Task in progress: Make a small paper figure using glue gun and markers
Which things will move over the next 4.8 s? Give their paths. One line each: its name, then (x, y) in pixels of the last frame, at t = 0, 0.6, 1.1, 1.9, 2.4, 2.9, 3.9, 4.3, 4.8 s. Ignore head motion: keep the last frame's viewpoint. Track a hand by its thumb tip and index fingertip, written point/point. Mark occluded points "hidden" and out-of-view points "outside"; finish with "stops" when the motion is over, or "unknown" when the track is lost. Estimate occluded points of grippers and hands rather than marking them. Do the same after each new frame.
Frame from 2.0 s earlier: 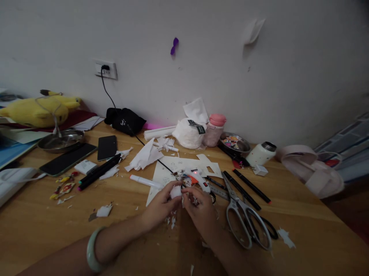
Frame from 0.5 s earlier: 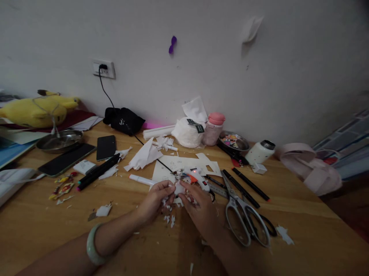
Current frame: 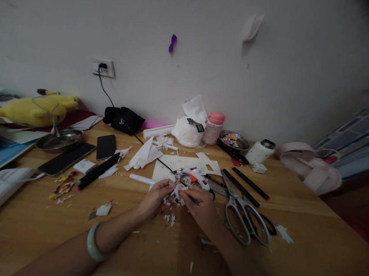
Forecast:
left hand: (179, 185)/(173, 191) (179, 185)/(174, 192) (179, 185)/(177, 190) (177, 202)/(185, 193) (176, 202)/(186, 193) (180, 201)/(186, 191) (179, 188)/(179, 204) (180, 189)/(180, 203) (181, 187)/(172, 200)
right hand: (182, 192)/(180, 200) (179, 196)/(178, 194) (184, 196)/(183, 198) (184, 196)/(182, 197) (186, 199)/(184, 199) (192, 186)/(188, 181) (184, 196)/(183, 197) (187, 194)/(184, 194) (185, 191)/(184, 189)

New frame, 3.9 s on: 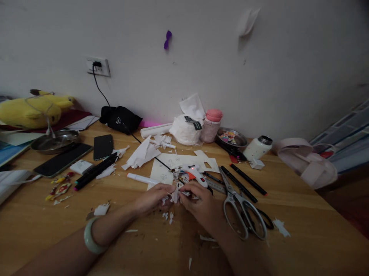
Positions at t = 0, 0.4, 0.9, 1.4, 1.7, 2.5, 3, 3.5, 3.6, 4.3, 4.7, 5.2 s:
small white paper figure: (175, 195) (177, 192) (177, 192) (177, 194) (176, 192) (173, 194) (174, 189) (178, 188) (178, 189) (179, 187) stops
left hand: (176, 186)/(176, 202) (177, 187)/(178, 201) (178, 185)/(170, 198) (179, 187)/(170, 199) (176, 184)/(170, 194) (174, 180)/(174, 195) (175, 182)/(174, 191) (178, 190)/(174, 201) (178, 190)/(175, 201) (181, 192)/(181, 201) (179, 189)/(179, 199) (179, 188)/(178, 197)
right hand: (182, 194)/(180, 195) (184, 192)/(182, 192) (182, 188)/(182, 187) (182, 192)/(181, 193) (182, 189)/(178, 192) (179, 194)/(176, 192) (179, 194)/(177, 186) (182, 190)/(185, 189) (183, 189)/(186, 189) (183, 189)/(183, 187) (183, 188)/(182, 188) (183, 187)/(182, 185)

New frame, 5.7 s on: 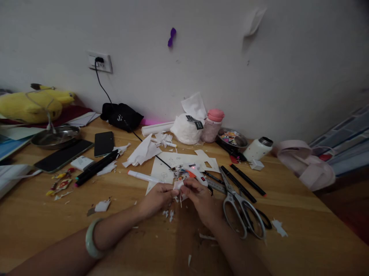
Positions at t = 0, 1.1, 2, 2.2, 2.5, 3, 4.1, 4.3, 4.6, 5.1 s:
small white paper figure: (178, 186) (177, 184) (180, 187) (180, 185) (180, 185) (179, 184) (174, 176) (174, 175) (172, 175) (175, 180)
left hand: (181, 190)/(177, 198) (178, 186)/(177, 195) (183, 192)/(179, 201) (180, 187)/(179, 194) (180, 189)/(177, 199) (180, 186)/(176, 195) (172, 175)/(170, 181) (173, 175)/(169, 181) (172, 176)/(172, 178) (175, 179)/(176, 179)
right hand: (182, 187)/(181, 185) (182, 187)/(179, 185) (183, 185)/(182, 189) (182, 185)/(183, 189) (183, 185)/(181, 186) (181, 187)/(184, 184) (172, 207)/(171, 205) (166, 213)/(167, 208) (169, 203)/(169, 196) (177, 195)/(179, 196)

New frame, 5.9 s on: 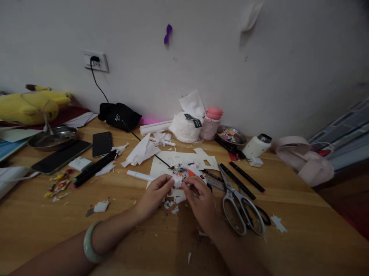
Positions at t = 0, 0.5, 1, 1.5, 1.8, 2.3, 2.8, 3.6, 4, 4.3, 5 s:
right hand: (185, 185)/(182, 184) (185, 183)/(184, 182) (182, 186)/(181, 183) (189, 179)/(188, 180) (183, 184)/(185, 183) (185, 183)/(185, 182) (181, 184)/(179, 185) (182, 184)/(180, 182) (182, 187)/(183, 188) (177, 189)/(179, 193) (181, 183)/(178, 190)

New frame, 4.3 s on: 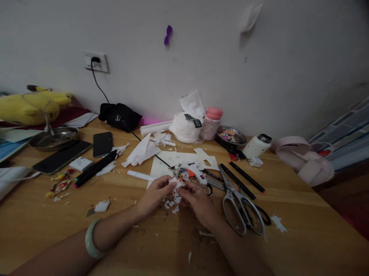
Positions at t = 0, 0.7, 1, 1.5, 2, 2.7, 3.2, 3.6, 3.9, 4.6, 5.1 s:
small white paper figure: (176, 184) (175, 180) (176, 180) (176, 180) (177, 179) (186, 173) (175, 178) (177, 181) (177, 182) stops
left hand: (178, 183)/(175, 189) (179, 185)/(177, 186) (180, 185)/(175, 188) (173, 177)/(173, 187) (172, 176)/(171, 184) (180, 199)/(181, 195) (176, 180)/(176, 182) (178, 184)/(179, 191) (177, 181)/(176, 189) (179, 185)/(177, 190) (179, 185)/(178, 190)
right hand: (178, 189)/(179, 193) (181, 183)/(178, 189) (180, 184)/(179, 184) (179, 183)/(178, 188) (181, 183)/(180, 185) (190, 177)/(188, 181) (182, 183)/(180, 180) (181, 186)/(181, 188) (181, 186)/(181, 189) (181, 187)/(180, 191) (179, 187)/(178, 190)

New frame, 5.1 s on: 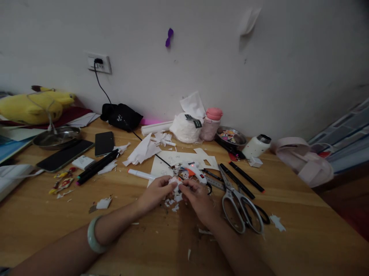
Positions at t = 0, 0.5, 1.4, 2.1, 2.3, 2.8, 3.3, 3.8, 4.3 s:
small white paper figure: (175, 182) (172, 175) (177, 180) (177, 183) (177, 182) (178, 183) (173, 176) (163, 167) (164, 168)
white and orange glue gun: (194, 170) (194, 170) (194, 170) (194, 170) (194, 170) (194, 170) (204, 161) (203, 167) (202, 168)
left hand: (179, 183)/(178, 188) (171, 173)/(172, 177) (178, 184)/(179, 185) (179, 186)/(180, 183) (179, 186)/(180, 182) (179, 184)/(178, 183) (175, 177)/(173, 178) (166, 168)/(163, 168) (167, 169)/(165, 169)
right hand: (179, 185)/(178, 189) (211, 168)/(206, 166) (185, 186)/(179, 175) (185, 184)/(181, 183) (185, 184)/(181, 183) (197, 172)/(200, 170) (201, 170)/(203, 166) (195, 175)/(204, 169) (197, 176)/(203, 168)

